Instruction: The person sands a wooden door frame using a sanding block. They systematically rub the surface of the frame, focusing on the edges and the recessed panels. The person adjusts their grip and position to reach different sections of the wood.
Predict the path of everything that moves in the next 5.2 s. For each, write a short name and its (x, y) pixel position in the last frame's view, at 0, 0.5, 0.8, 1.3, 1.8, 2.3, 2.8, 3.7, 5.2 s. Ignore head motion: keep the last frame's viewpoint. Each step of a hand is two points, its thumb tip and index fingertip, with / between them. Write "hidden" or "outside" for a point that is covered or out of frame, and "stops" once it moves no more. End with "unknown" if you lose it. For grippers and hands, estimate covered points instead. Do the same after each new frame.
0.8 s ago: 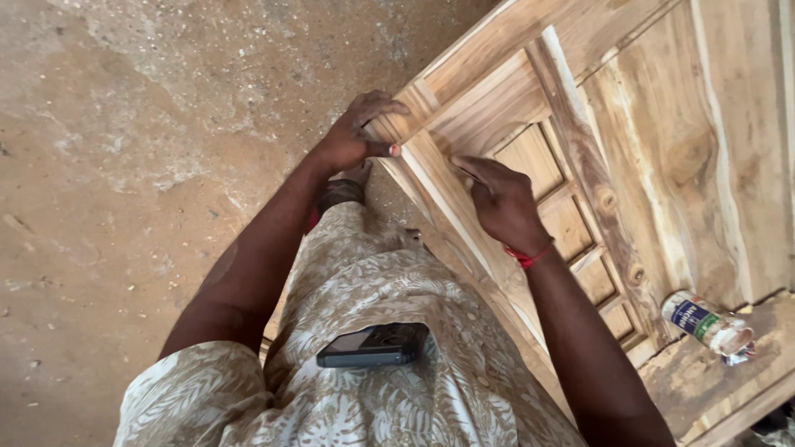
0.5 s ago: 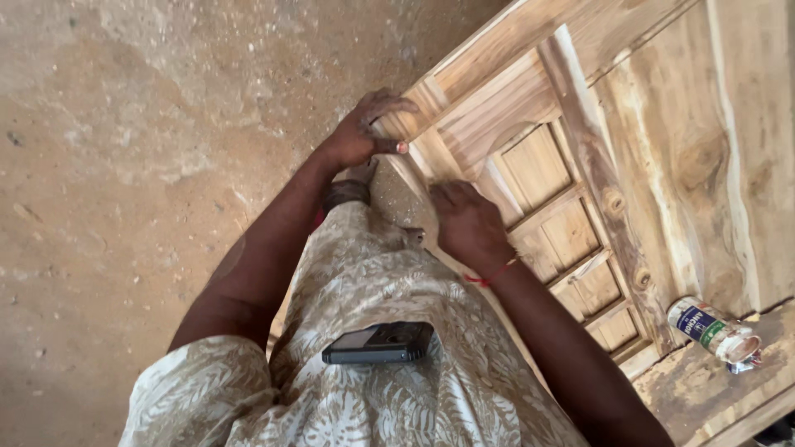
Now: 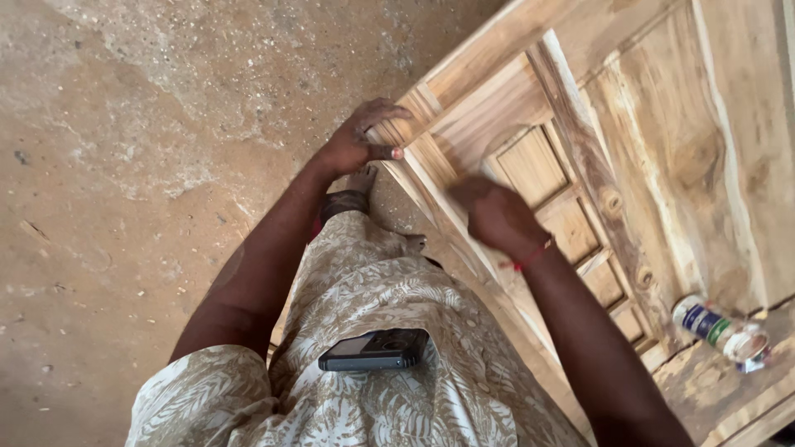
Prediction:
small sanding block: (460, 191) (464, 174) (499, 160) (550, 96) (540, 59) (573, 140) (567, 103) (567, 139) (579, 295)
left hand: (402, 157)/(408, 114) (397, 153)/(404, 112) (400, 153)/(407, 112) (400, 155)/(406, 114) (394, 159)/(403, 118) (396, 155)/(402, 117) (393, 155)/(401, 118) (389, 150)/(395, 112) (361, 124)/(375, 89)
right hand: (482, 213)/(445, 197) (474, 204)/(457, 179) (512, 181)/(494, 152) (543, 113)/(539, 84) (558, 87)/(532, 64) (586, 153)/(564, 130) (573, 126)/(557, 99) (560, 165)/(558, 144) (586, 300)/(586, 290)

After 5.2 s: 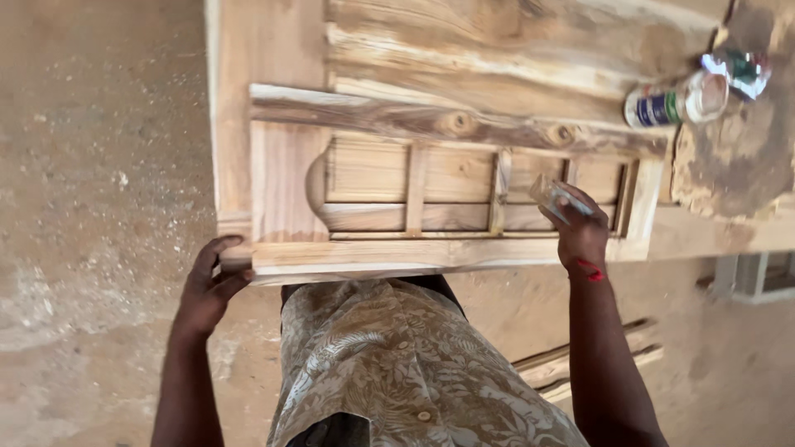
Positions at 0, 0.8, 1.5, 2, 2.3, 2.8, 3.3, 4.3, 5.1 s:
small sanding block: (555, 197) (562, 226) (597, 283) (629, 301) (600, 254) (593, 250) (589, 249) hidden (570, 248)
left hand: (248, 272)/(236, 241) (276, 209)/(276, 198) (377, 207)/(372, 189) (436, 225)/(438, 210) (462, 245)/(465, 223) (471, 239)/(466, 220) stops
right hand: (564, 199)/(560, 185) (571, 228)/(566, 216) (611, 289)/(603, 279) (634, 303)/(631, 293) (610, 273)/(602, 254) (600, 271)/(589, 251) (596, 269)/(587, 249) (595, 232)/(582, 228) (582, 267)/(566, 252)

